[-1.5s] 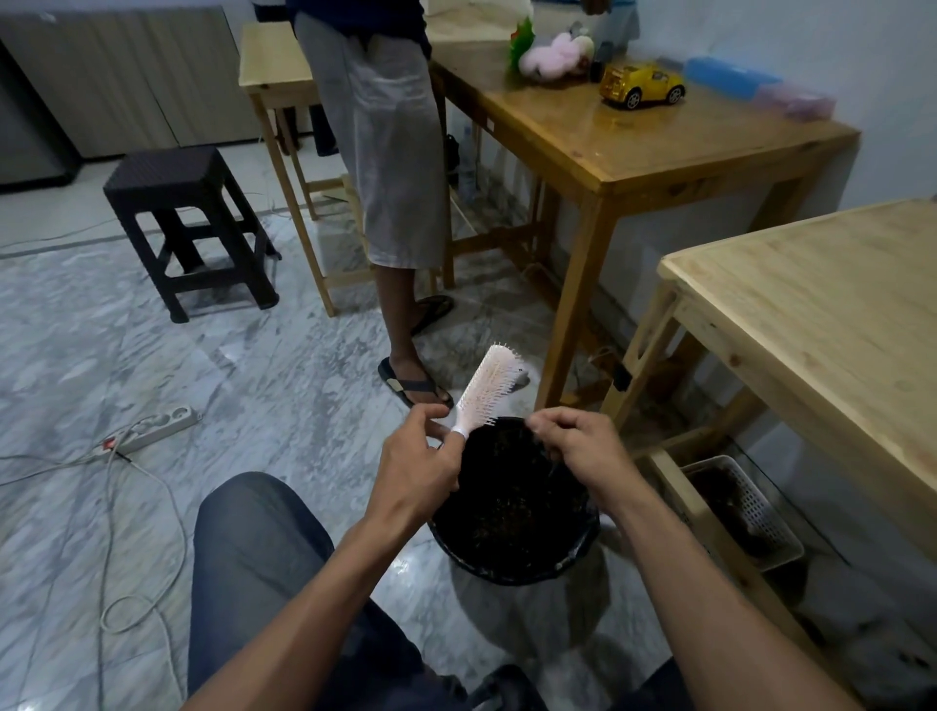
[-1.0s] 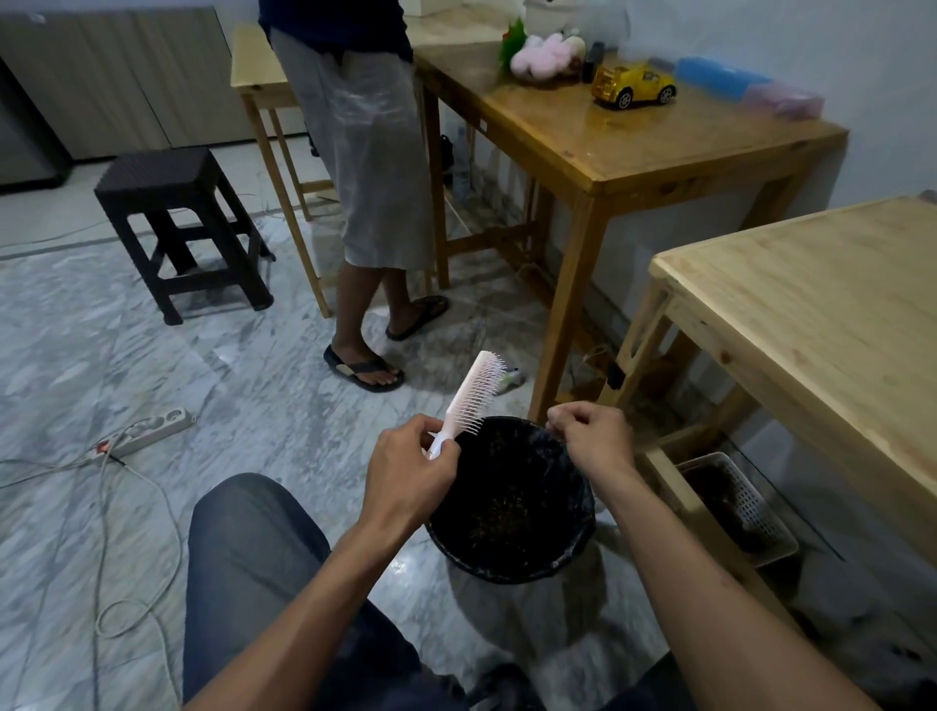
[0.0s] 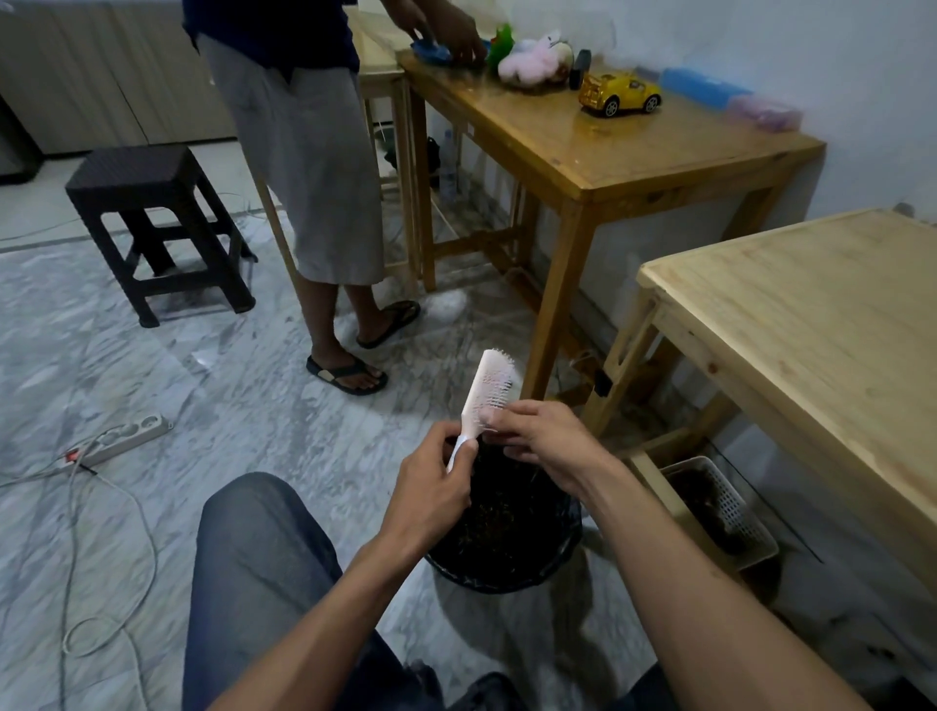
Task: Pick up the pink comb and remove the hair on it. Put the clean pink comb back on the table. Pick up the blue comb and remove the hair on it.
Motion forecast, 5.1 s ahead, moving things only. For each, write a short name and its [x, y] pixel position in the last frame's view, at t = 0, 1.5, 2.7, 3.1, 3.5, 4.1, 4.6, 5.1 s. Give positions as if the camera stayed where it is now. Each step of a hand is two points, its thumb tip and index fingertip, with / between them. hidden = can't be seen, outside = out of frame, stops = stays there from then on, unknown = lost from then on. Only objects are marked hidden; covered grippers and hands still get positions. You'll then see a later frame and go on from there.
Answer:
pink comb: [477, 410] outside outside outside stops
light blue comb: hidden outside outside outside outside outside [864, 325] [520, 393]
left hand: [473, 436]/[477, 431] outside outside outside unknown
right hand: [478, 414]/[480, 413] outside outside outside outside outside outside [618, 352]/[613, 363]

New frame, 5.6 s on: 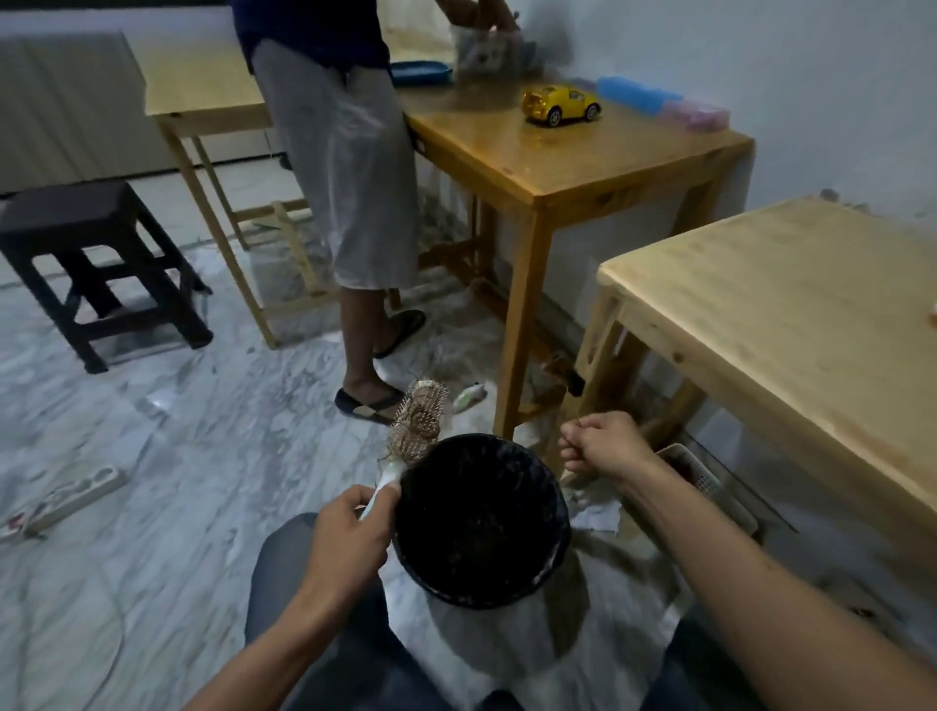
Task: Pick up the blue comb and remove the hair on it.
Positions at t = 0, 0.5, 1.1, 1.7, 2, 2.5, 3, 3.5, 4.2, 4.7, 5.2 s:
light blue comb: [401, 452] [428, 455] [428, 467] [415, 457] [426, 442] [382, 413] [418, 433] [404, 421] [380, 409] [429, 415] [424, 421]
left hand: [395, 478]/[388, 516] [414, 470]/[408, 498] [410, 484]/[400, 519] [396, 477]/[387, 511] [406, 464]/[393, 497] [371, 435]/[370, 465] [402, 454]/[396, 483] [393, 443]/[391, 470] [369, 430]/[371, 461] [398, 423]/[396, 477] [398, 443]/[403, 474]
right hand: [567, 430]/[560, 443] [525, 445]/[521, 436] [524, 395]/[518, 399] [509, 442]/[512, 399] [480, 430]/[474, 432] [522, 464]/[518, 474] [464, 435]/[461, 429] [503, 479]/[495, 440] [515, 432]/[508, 444] [463, 398]/[455, 406] [534, 421]/[522, 437]

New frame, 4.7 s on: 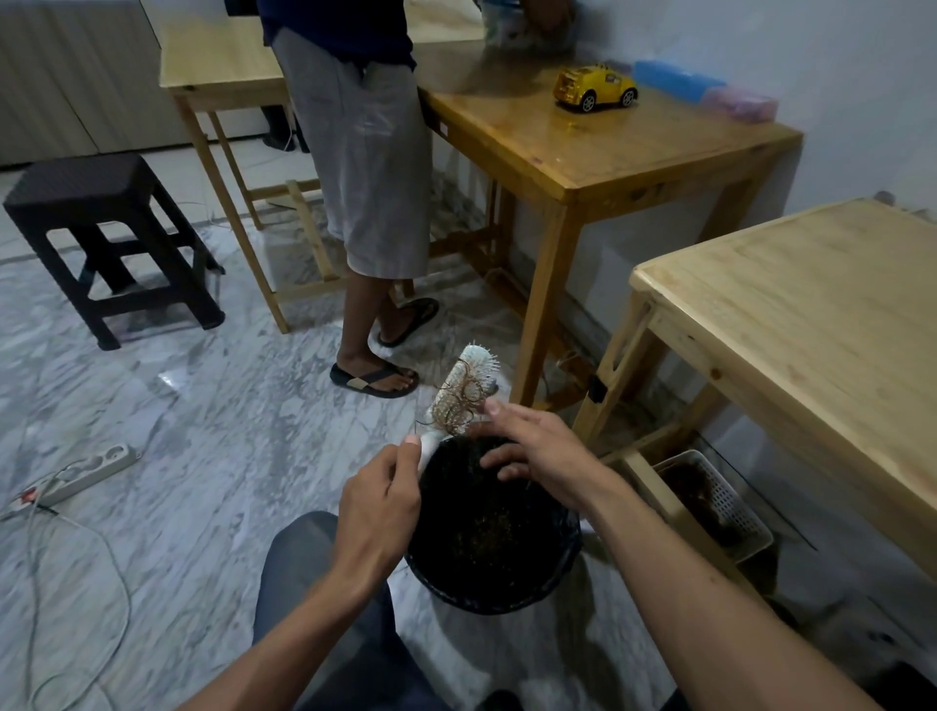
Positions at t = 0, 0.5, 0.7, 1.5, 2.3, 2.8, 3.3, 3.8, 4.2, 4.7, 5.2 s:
light blue comb: [445, 418] [439, 423] [397, 400] [421, 401] [472, 416] [432, 422] [449, 418] [417, 410] [403, 384] [458, 413] [401, 395]
left hand: [414, 429]/[409, 484] [412, 448]/[416, 481] [375, 427]/[382, 457] [402, 429]/[405, 451] [438, 449]/[439, 482] [411, 477]/[411, 457] [429, 470]/[437, 467] [397, 462]/[404, 453] [386, 442]/[392, 436] [428, 468]/[436, 461] [381, 452]/[391, 450]
right hand: [482, 403]/[472, 410] [554, 428]/[541, 443] [566, 437]/[558, 459] [495, 430]/[499, 444] [462, 440]/[463, 453] [547, 450]/[536, 448] [491, 435]/[485, 446] [532, 456]/[523, 464] [542, 482]/[537, 481] [492, 403]/[480, 396] [524, 457]/[510, 451]

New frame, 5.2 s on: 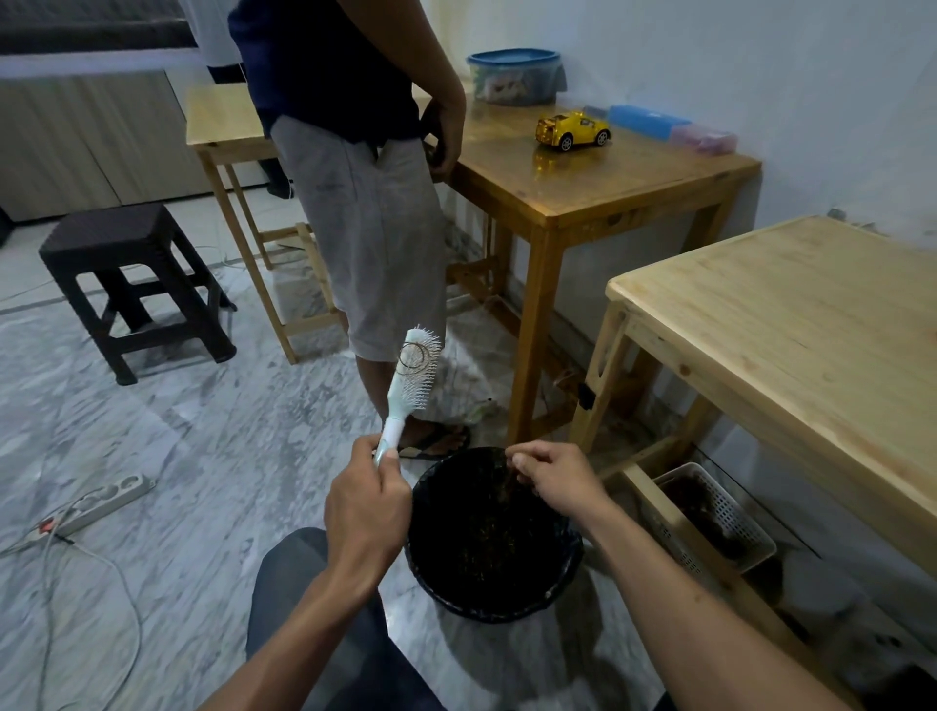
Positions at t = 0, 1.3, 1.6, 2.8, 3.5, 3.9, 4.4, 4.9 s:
light blue comb: [404, 397] [503, 399] [504, 395] [451, 425] [463, 419] [459, 423] [434, 421] [449, 420]
left hand: [387, 448]/[396, 447] [446, 519]/[459, 488] [477, 464]/[485, 460] [438, 465]/[435, 473] [448, 456]/[448, 469] [435, 457]/[437, 466] [413, 457]/[416, 462] [429, 457]/[432, 466]
right hand: [519, 457]/[506, 453] [493, 405]/[492, 422] [493, 411]/[493, 420] [527, 402]/[523, 407] [510, 384]/[507, 373] [506, 408]/[504, 422] [523, 466]/[503, 435] [492, 410]/[494, 420]

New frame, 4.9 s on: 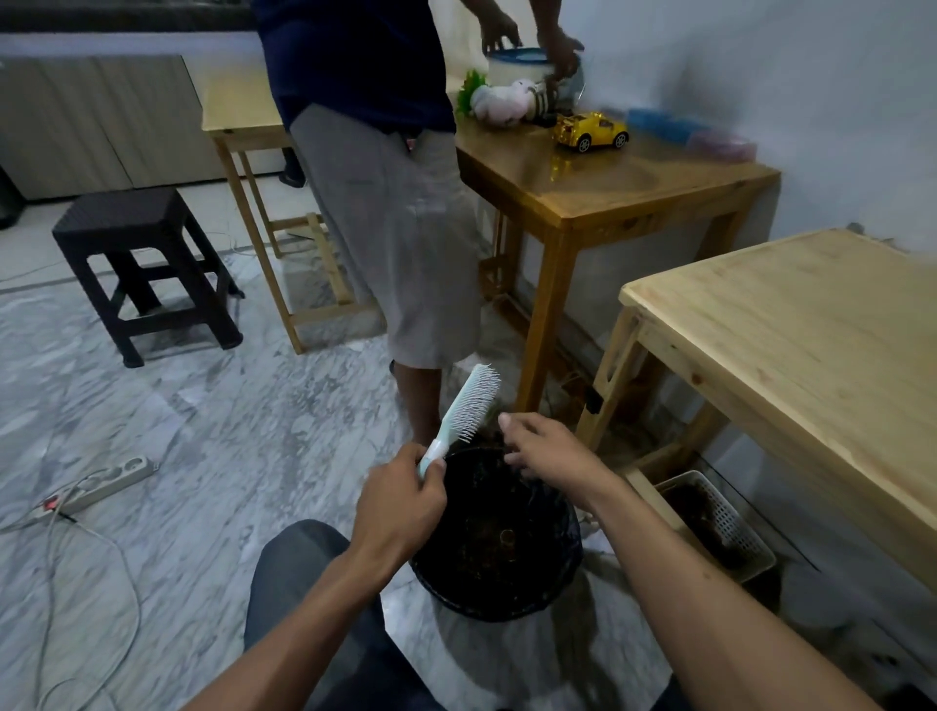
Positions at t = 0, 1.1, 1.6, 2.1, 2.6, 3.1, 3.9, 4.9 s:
light blue comb: [457, 419] [526, 383] [468, 433] [451, 438] [452, 430] [466, 426] [450, 435] [463, 429]
left hand: [435, 456]/[438, 464] [498, 449]/[496, 426] [426, 489]/[429, 473] [410, 487]/[411, 475] [413, 480]/[415, 468] [433, 480]/[427, 467] [415, 479]/[420, 472] [427, 481]/[425, 470]
right hand: [500, 411]/[500, 420] [574, 331]/[583, 313] [529, 384]/[525, 393] [536, 381]/[526, 397] [525, 448]/[520, 443] [508, 389]/[507, 389] [521, 385]/[514, 391] [508, 381]/[510, 378]

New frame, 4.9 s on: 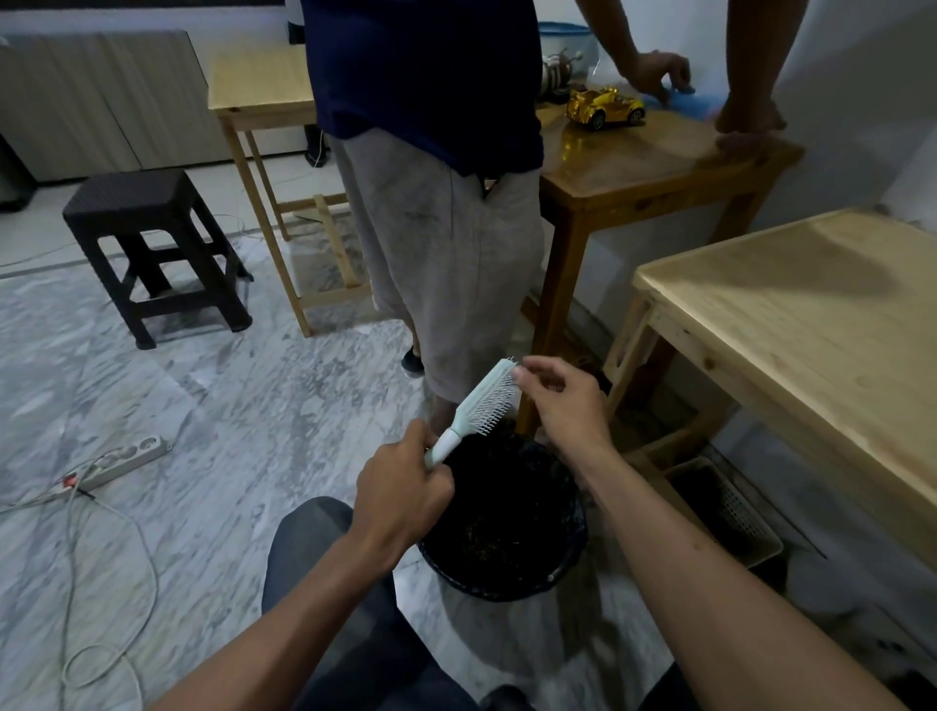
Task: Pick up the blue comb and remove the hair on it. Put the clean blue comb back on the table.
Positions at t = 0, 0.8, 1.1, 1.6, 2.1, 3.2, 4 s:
light blue comb: [470, 413] [456, 431] [462, 429] [453, 398] [529, 346] outside outside
left hand: [434, 465]/[432, 454] [416, 477]/[416, 467] [422, 481]/[417, 471] [425, 453]/[422, 443] [511, 401]/[504, 372] outside outside
right hand: [516, 366]/[518, 363] [519, 379]/[519, 405] [514, 390]/[514, 398] [516, 376]/[510, 389] [563, 319]/[557, 328] outside outside

